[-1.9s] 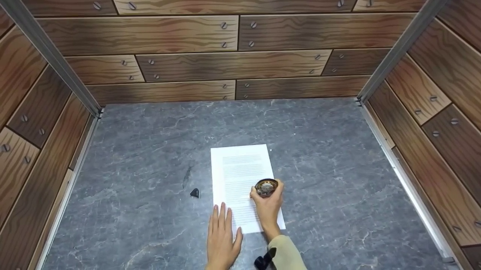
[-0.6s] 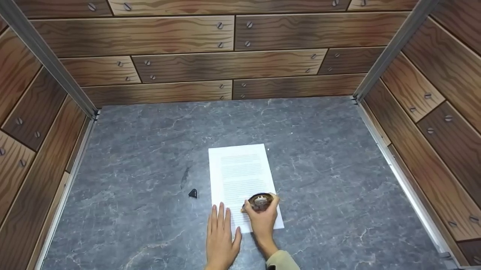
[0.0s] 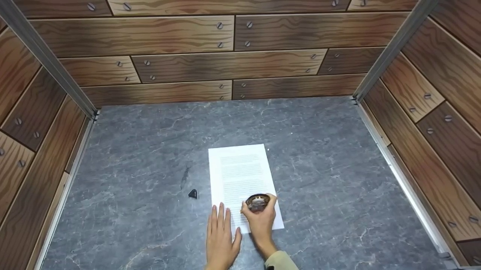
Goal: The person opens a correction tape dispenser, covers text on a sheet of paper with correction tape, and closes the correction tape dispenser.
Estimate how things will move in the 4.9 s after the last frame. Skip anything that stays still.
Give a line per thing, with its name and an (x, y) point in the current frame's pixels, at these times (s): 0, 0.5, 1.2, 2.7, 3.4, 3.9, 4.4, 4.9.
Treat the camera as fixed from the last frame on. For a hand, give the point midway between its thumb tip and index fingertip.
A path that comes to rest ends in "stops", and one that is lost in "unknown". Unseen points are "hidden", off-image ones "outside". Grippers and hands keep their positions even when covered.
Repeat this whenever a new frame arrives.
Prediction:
black and yellow correction tape dispenser: (257, 202) (258, 202) (258, 201) (264, 201) (267, 200) (267, 201) (263, 201) (261, 200)
right hand: (259, 200) (259, 200) (259, 200) (266, 199) (269, 199) (269, 199) (266, 199) (265, 199)

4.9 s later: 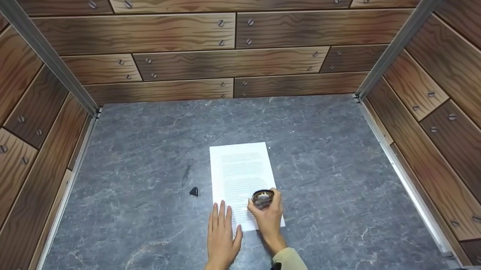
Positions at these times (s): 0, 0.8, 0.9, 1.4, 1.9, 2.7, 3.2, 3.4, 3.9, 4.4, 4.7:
black and yellow correction tape dispenser: (262, 198) (269, 197) (269, 198) (257, 207) (251, 213) (256, 210) (257, 212) stops
left hand: (243, 218) (238, 214) (232, 209) (206, 190) (208, 191) (230, 190) (244, 193) (245, 195) (249, 196) (251, 197) (254, 196)
right hand: (266, 197) (274, 194) (274, 194) (267, 205) (263, 211) (266, 209) stops

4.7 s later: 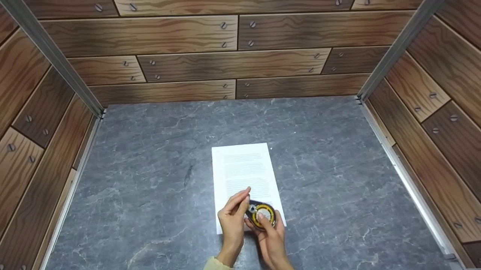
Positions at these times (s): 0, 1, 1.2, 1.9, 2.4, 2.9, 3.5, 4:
black and yellow correction tape dispenser: (261, 214) (260, 215) (259, 214) (258, 212) (279, 182) (291, 157) (294, 157) (292, 152)
small black dispenser cap: hidden hidden hidden (242, 195) (267, 166) (283, 145) (286, 147) (288, 142)
left hand: (255, 195) (258, 197) (257, 196) (254, 191) (255, 216) (250, 219) stops
right hand: (269, 212) (267, 210) (265, 210) (262, 210) (282, 183) (295, 160) (297, 160) (295, 155)

